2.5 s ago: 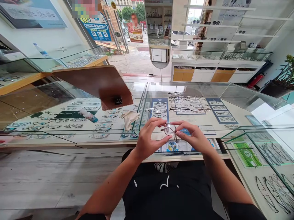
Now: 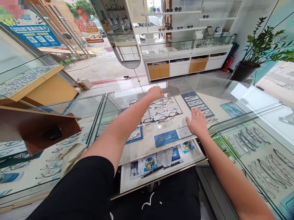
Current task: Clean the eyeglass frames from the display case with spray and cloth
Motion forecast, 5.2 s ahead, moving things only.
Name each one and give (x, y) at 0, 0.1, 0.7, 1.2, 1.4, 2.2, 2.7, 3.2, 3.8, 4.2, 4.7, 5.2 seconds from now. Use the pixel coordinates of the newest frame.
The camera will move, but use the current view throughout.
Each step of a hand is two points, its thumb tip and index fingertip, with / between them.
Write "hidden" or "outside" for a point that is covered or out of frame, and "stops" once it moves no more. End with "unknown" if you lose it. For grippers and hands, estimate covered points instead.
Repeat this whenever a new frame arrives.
thin metal-rimmed eyeglasses: (165, 96) (165, 96) (143, 104) (138, 104) stops
black-framed eyeglasses: (168, 117) (168, 117) (168, 117) (168, 117) (168, 117) (154, 120) (154, 120) (135, 126) (135, 130) (138, 133) (138, 132) (113, 130)
left hand: (162, 97)/(161, 97) (162, 97)/(162, 97) (131, 108)/(133, 108) (109, 134)/(111, 134) (110, 134)/(112, 135) (141, 127)/(141, 124) (140, 126)/(142, 127) (123, 138)/(125, 139) (121, 140)/(124, 141) (123, 145)/(127, 145) (122, 143)/(126, 145) (96, 142)/(104, 138)
right hand: (187, 117)/(192, 110) (187, 117)/(192, 110) (188, 117)/(194, 110) (189, 117)/(195, 110) (189, 117)/(195, 109) (189, 116)/(194, 109) (188, 117)/(194, 110) (167, 118)/(170, 121) (122, 143)/(131, 140) (121, 146)/(131, 143) (125, 144)/(134, 143) (137, 136)/(140, 135)

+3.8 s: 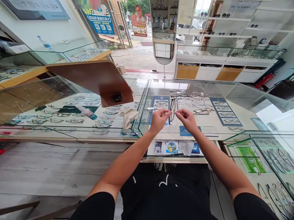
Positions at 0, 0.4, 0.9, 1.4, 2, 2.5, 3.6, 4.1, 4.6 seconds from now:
black-framed eyeglasses: (173, 111) (174, 115) (175, 114) (159, 106) (166, 108) (170, 109) (177, 113) (180, 112) (181, 111)
small white tag: hidden hidden hidden (186, 111) (174, 119) (189, 99) (200, 97) stops
left hand: (172, 112)/(170, 115) (174, 115)/(172, 118) (173, 115)/(171, 118) (159, 106)/(159, 107) (166, 111)/(165, 112) (170, 113)/(170, 115) (175, 116)/(176, 116) (144, 119)/(144, 112) unknown
right hand: (176, 113)/(176, 115) (176, 115)/(177, 117) (177, 115)/(180, 118) (182, 114)/(183, 115) (172, 122)/(167, 117) (186, 113)/(187, 101) (174, 119)/(173, 115) (175, 118)/(173, 117) (176, 117)/(175, 115)

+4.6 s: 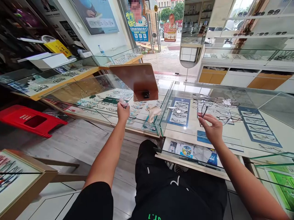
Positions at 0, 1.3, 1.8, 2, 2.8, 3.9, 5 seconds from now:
black-framed eyeglasses: (204, 114) (195, 123) (197, 122) (202, 117) (206, 119) (205, 120) (201, 123)
small spray bottle: hidden (180, 116) (183, 117) (185, 125) (138, 103) (131, 106) (131, 106)
right hand: (199, 118)/(197, 116) (196, 125)/(190, 126) (198, 123)/(192, 123) (204, 118)/(197, 117) (208, 120)/(201, 119) (208, 121)/(201, 120) (205, 124)/(197, 123)

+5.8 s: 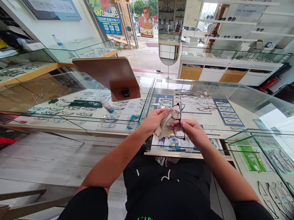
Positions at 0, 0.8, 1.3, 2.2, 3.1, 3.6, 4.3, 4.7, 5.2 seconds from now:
black-framed eyeglasses: (178, 122) (177, 122) (176, 123) (175, 123) (177, 123) (177, 123) (177, 122) (175, 123) (184, 116)
beige cleaning cloth: (166, 124) (171, 121) (171, 120) (172, 119) (174, 123) (174, 122) (173, 120) (172, 120) (174, 131)
left hand: (172, 109)/(175, 113) (177, 111)/(175, 114) (176, 111)/(173, 113) (179, 116)/(174, 118) (175, 112)/(173, 116) (175, 111)/(173, 116) (177, 117)/(175, 114) (171, 108)/(172, 115) (175, 118)/(179, 126)
right hand: (180, 122)/(173, 124) (178, 122)/(172, 125) (176, 123)/(170, 127) (176, 123)/(171, 128) (179, 123)/(174, 127) (177, 123)/(172, 127) (179, 122)/(174, 125) (177, 122)/(171, 126) (188, 115)/(181, 118)

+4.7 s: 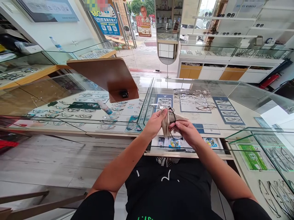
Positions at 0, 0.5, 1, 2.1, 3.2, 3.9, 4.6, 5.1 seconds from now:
black-framed eyeglasses: (174, 123) (182, 116) (180, 116) (180, 116) (178, 116) stops
beige cleaning cloth: (168, 122) (170, 134) (173, 136) (175, 132) (172, 131) (170, 131) (171, 130) (172, 129)
left hand: (168, 109)/(170, 116) (173, 119)/(178, 126) (180, 121)/(183, 127) (183, 125)/(183, 120) (178, 119)/(180, 119) (177, 118)/(179, 119) (177, 119)/(178, 119) (178, 122)/(177, 119)
right hand: (175, 123)/(170, 127) (186, 115)/(179, 119) (182, 117)/(175, 120) (181, 115)/(175, 117) (179, 117)/(173, 121) stops

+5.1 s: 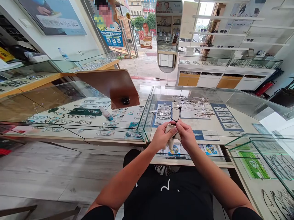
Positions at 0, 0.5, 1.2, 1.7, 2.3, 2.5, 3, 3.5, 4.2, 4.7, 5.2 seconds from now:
black-framed eyeglasses: (175, 123) (175, 123) (175, 122) (182, 117) (175, 127) (175, 127) (176, 124) (174, 127) (176, 126) (173, 122) (175, 124)
beige cleaning cloth: (171, 136) (171, 136) (171, 135) (163, 129) (166, 128) (167, 129) (157, 128) (128, 123) (129, 118) (151, 127) (166, 122)
left hand: (177, 129)/(177, 125) (179, 131)/(177, 125) (176, 125)/(176, 125) (157, 114)/(161, 117) (171, 125)/(176, 110) (173, 128)/(179, 113) (150, 110)/(160, 109) (125, 103)/(130, 103) (133, 120)/(127, 115) (148, 121)/(149, 116) (173, 131)/(174, 126)
right hand: (176, 124)/(172, 126) (177, 123)/(172, 127) (176, 123)/(171, 124) (187, 117)/(181, 119) (174, 126)/(170, 129) (175, 125)/(171, 129) (178, 122)/(173, 126) (177, 124)/(173, 130) (179, 123)/(174, 129) (175, 121)/(172, 124) (175, 124)/(174, 125)

